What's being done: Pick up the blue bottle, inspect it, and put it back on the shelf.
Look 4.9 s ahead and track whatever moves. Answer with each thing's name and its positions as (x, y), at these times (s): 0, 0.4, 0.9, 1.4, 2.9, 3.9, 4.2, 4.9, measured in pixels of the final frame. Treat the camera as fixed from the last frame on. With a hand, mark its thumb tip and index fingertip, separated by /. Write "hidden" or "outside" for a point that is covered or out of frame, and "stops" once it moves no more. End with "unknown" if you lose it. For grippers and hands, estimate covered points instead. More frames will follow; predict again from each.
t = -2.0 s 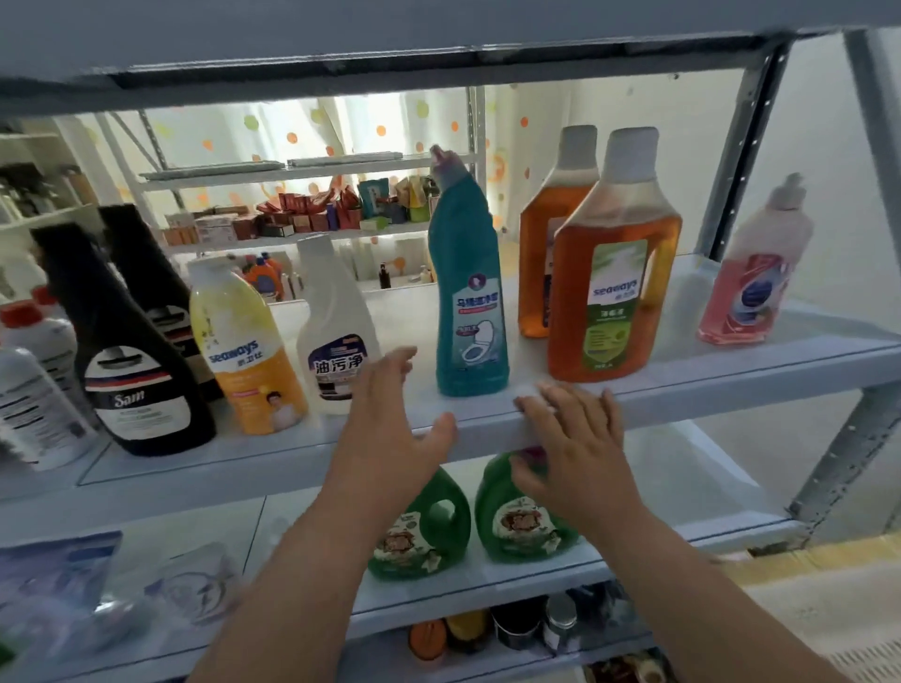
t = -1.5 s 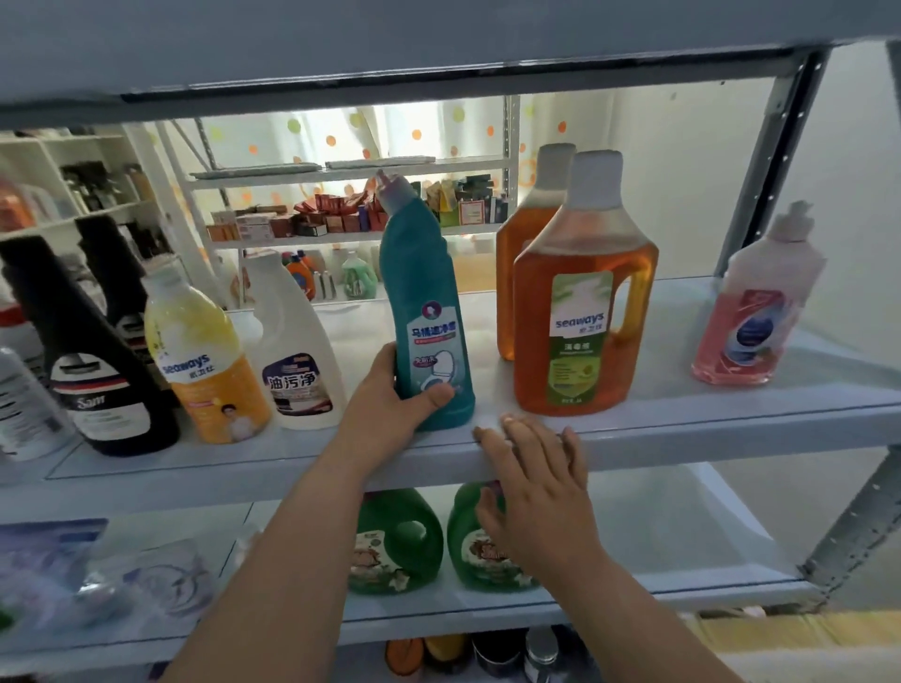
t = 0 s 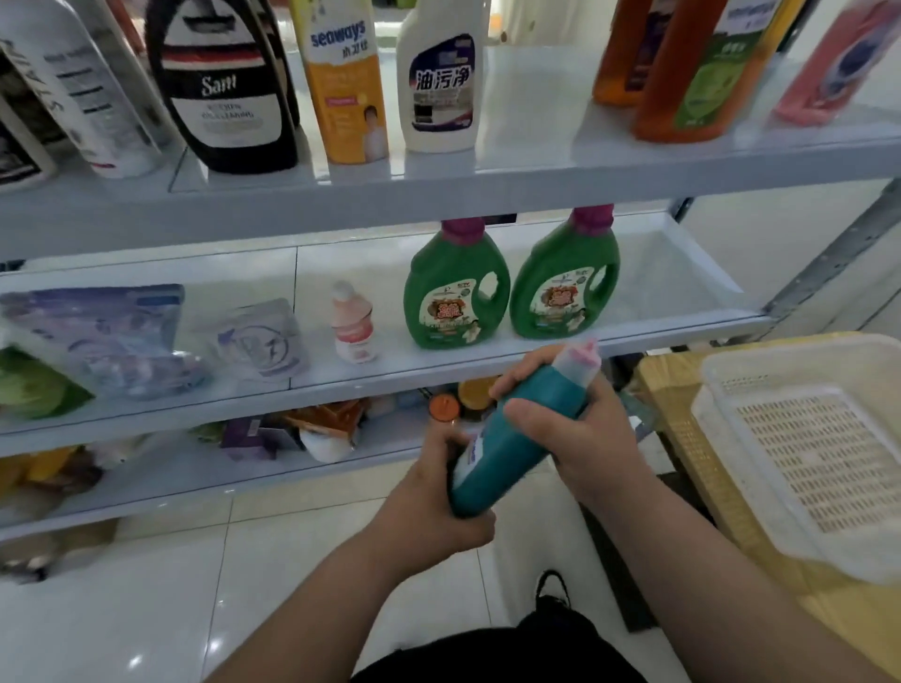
teal toilet cleaner bottle: (518, 430) (555, 428) (629, 409) (636, 384) outside outside outside (543, 112)
left hand: (494, 514)/(476, 443) (511, 443)/(537, 462) (621, 470)/(564, 405) (613, 445)/(586, 405) (480, 231)/(471, 172) (479, 252)/(476, 173) (481, 245)/(481, 164) (624, 193)/(613, 131)
right hand: (506, 406)/(516, 380) (560, 357)/(537, 350) (608, 450)/(605, 371) (627, 364)/(636, 306) (521, 65)/outside (502, 72)/(575, 30) (502, 71)/(570, 31) (674, 183)/(671, 160)

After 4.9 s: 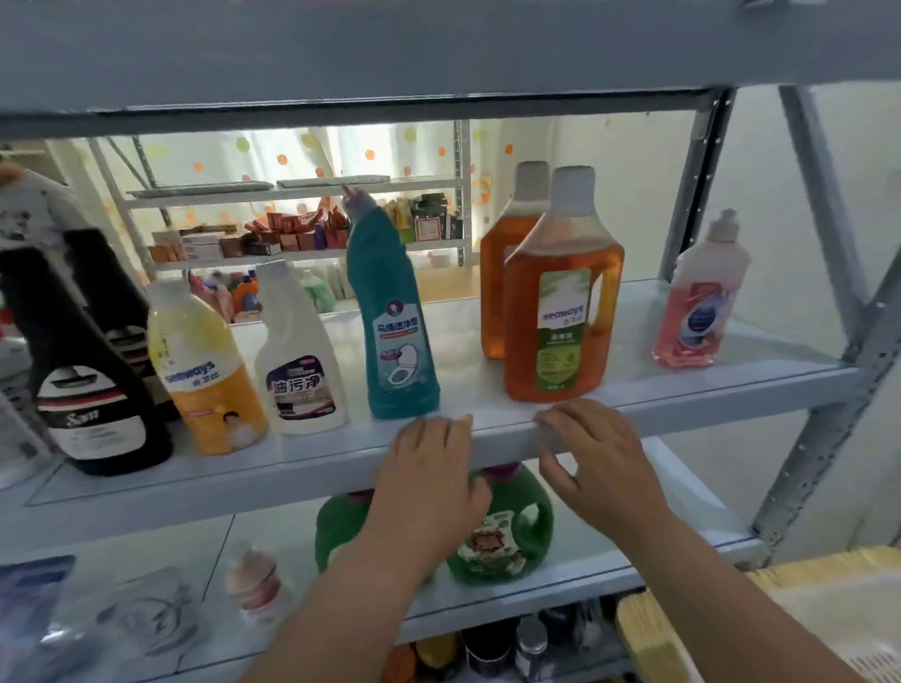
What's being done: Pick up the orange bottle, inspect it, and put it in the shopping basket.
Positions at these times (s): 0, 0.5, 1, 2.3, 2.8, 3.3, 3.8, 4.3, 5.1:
orange bottle with green label: (562, 303) (557, 302) (555, 328) outside outside outside outside outside outside
white bottle cap: (572, 190) (569, 191) (559, 187) outside (537, 674) (595, 677) outside outside outside
left hand: (484, 468)/(471, 405) (559, 355)/(522, 327) (554, 376)/(522, 355) outside outside outside outside outside outside
right hand: (545, 447)/(544, 418) (592, 426)/(601, 398) (625, 378)/(616, 364) outside outside/(515, 681) outside outside outside outside

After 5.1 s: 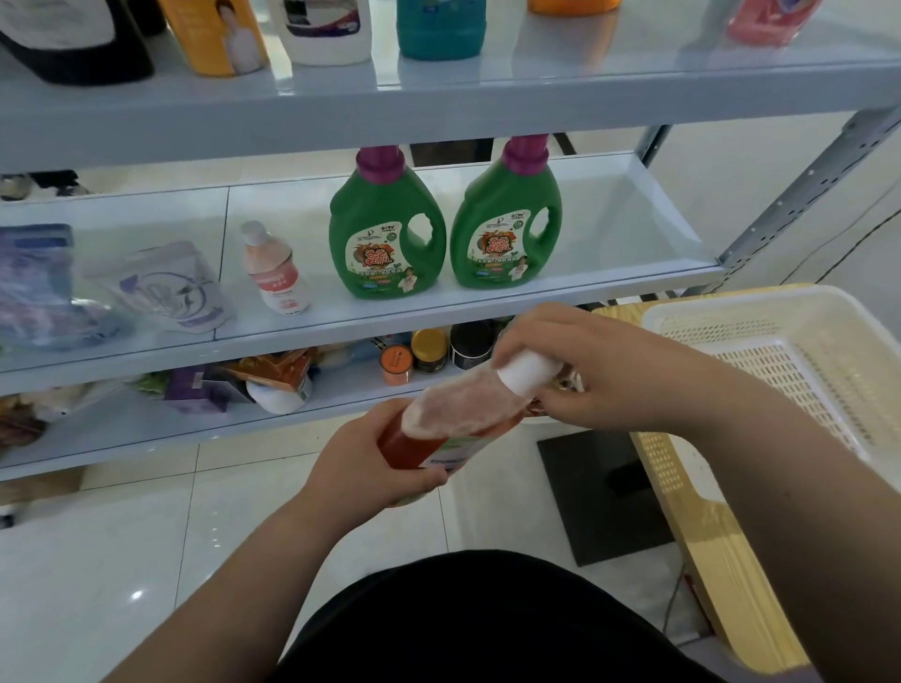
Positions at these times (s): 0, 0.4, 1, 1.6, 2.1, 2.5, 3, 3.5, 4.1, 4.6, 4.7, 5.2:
orange bottle with green label: (458, 418) (462, 413) (467, 413) (471, 423) (468, 425) (465, 423) (458, 419) (449, 409) (424, 416) (467, 412) (508, 411) (743, 390)
white bottle cap: (529, 368) (537, 357) (570, 339) (552, 376) (545, 375) (541, 376) (530, 371) (514, 357) (476, 320) (507, 294) (555, 298) (817, 295)
left hand: (446, 479)/(432, 411) (453, 476)/(438, 405) (456, 477)/(440, 402) (460, 486)/(447, 409) (458, 487)/(444, 411) (456, 487)/(444, 408) (452, 480)/(437, 403) (445, 475)/(426, 400) (429, 448)/(401, 409) (419, 384)/(435, 365) (468, 385)/(480, 364) (739, 362)/(721, 359)
right hand: (521, 394)/(493, 352) (520, 391)/(506, 332) (567, 378)/(549, 330) (562, 404)/(528, 363) (554, 390)/(524, 350) (544, 406)/(514, 345) (523, 400)/(499, 331) (516, 389)/(497, 334) (473, 370)/(477, 337) (495, 443)/(518, 388) (532, 444)/(562, 393) (765, 415)/(784, 388)

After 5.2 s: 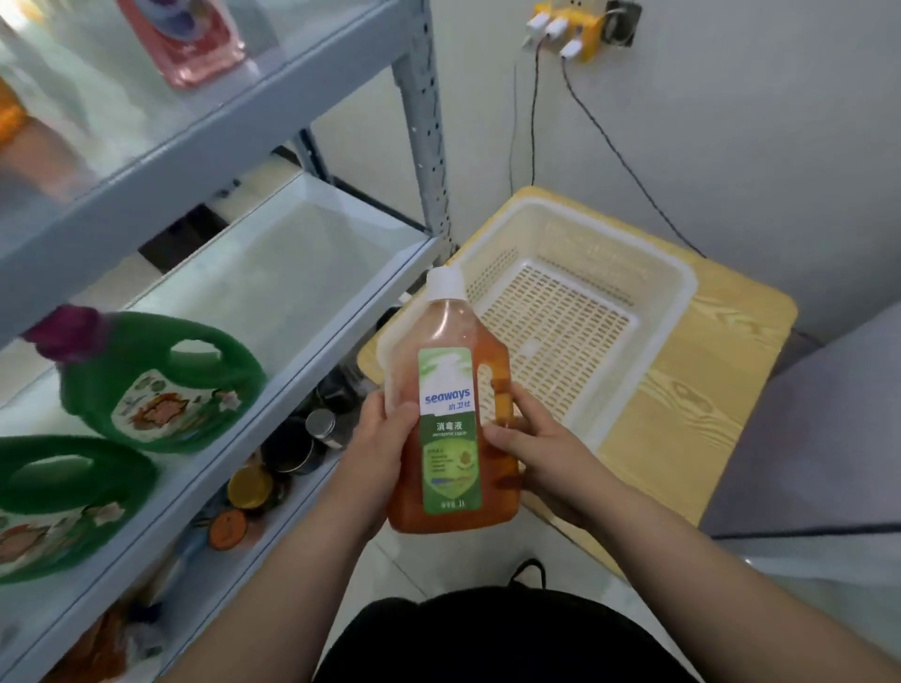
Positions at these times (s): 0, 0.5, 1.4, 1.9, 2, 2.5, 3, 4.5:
orange bottle with green label: (450, 415) (546, 353) (596, 395) (606, 425) (604, 431) (603, 432) (608, 426) (638, 369)
white bottle cap: (445, 283) (578, 238) (628, 288) (634, 323) (626, 330) (636, 338) (635, 336) (646, 344)
white plastic basket: (549, 331) (526, 336) (552, 370) (554, 360) (547, 358) (553, 356) (555, 358) (354, 564)
left hand: (419, 404)/(420, 393) (468, 336)/(450, 319) (470, 263)/(513, 259) (453, 297)/(481, 256) (455, 284)/(490, 247) (457, 287)/(487, 252) (473, 301)/(475, 291) (274, 334)/(263, 297)
right hand: (481, 426)/(487, 378) (573, 336)/(586, 315) (615, 370)/(633, 355) (627, 399)/(646, 389) (628, 403)/(646, 391) (606, 411)/(636, 382) (546, 410)/(605, 376) (359, 372)/(348, 346)

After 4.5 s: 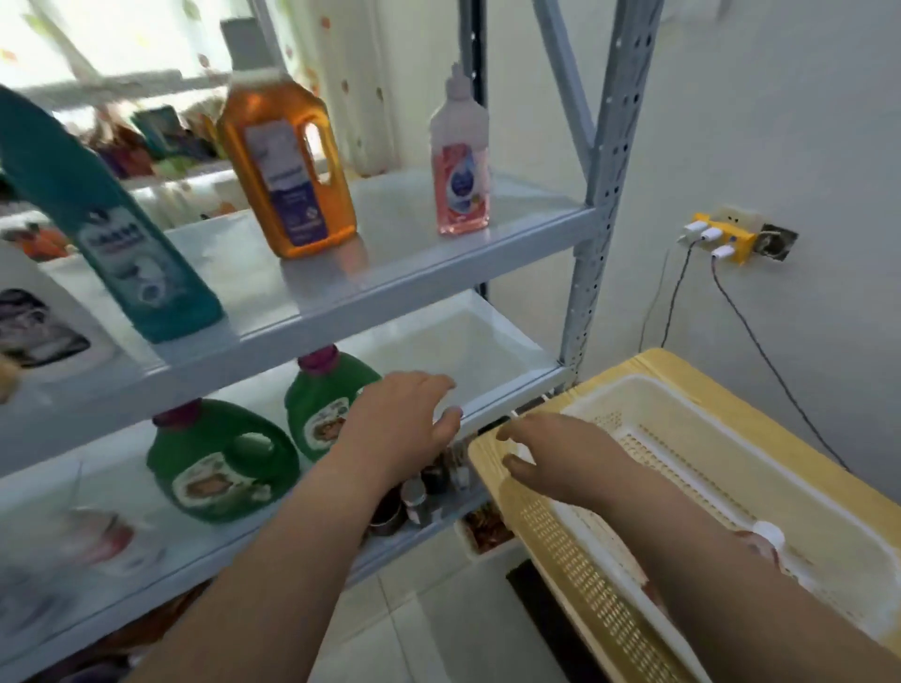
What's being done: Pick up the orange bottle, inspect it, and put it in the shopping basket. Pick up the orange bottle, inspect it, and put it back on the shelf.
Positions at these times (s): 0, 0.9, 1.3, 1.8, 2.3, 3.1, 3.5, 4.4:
orange bottle with purple label: (286, 158) (284, 157) (289, 165) (300, 241) (285, 579) (280, 607) (289, 571) (308, 540)
left hand: (457, 403)/(452, 375) (308, 205)/(222, 180) (315, 209)/(274, 195) (304, 272)/(293, 263) (344, 575)/(300, 552) (233, 609)/(290, 626) (268, 565)/(304, 575) (311, 545)/(320, 518)
right hand: (498, 452)/(492, 430) (366, 263)/(366, 261) (366, 264)/(365, 254) (346, 282)/(364, 246) (325, 630)/(339, 561) (318, 590)/(357, 524) (333, 507)/(325, 516) (339, 487)/(352, 469)

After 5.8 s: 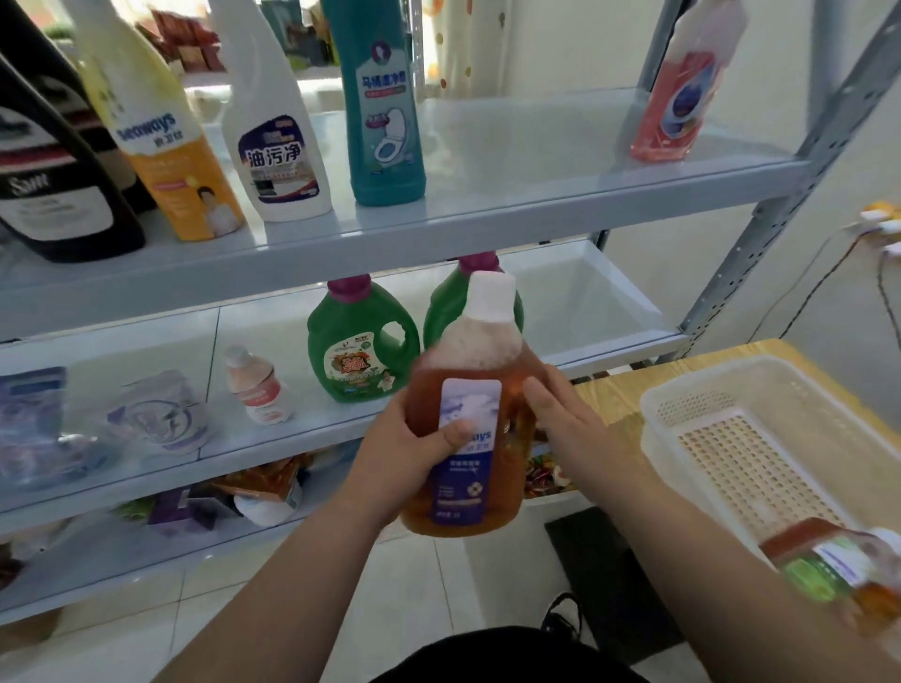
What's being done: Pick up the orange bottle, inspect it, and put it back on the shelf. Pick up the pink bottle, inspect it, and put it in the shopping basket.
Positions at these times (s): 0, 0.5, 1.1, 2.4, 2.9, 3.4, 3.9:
orange bottle with purple label: (472, 420) (561, 157) (563, 58) (512, 67) stops
pink cleaner bottle: (687, 82) (687, 82) (687, 82) (687, 82) (656, 96) (673, 160) (543, 412)
left hand: (480, 421)/(445, 383) (583, 143)/(528, 131) (520, 175)/(503, 180) (600, 188)/(601, 169) (694, 122)/(680, 96) (732, 159)/(704, 140) (547, 428)/(540, 403)
right hand: (523, 372)/(505, 372) (613, 159)/(585, 166) (606, 49)/(590, 63) (655, 179)/(645, 180) (703, 164)/(689, 165) (736, 177)/(725, 146) (579, 421)/(578, 412)

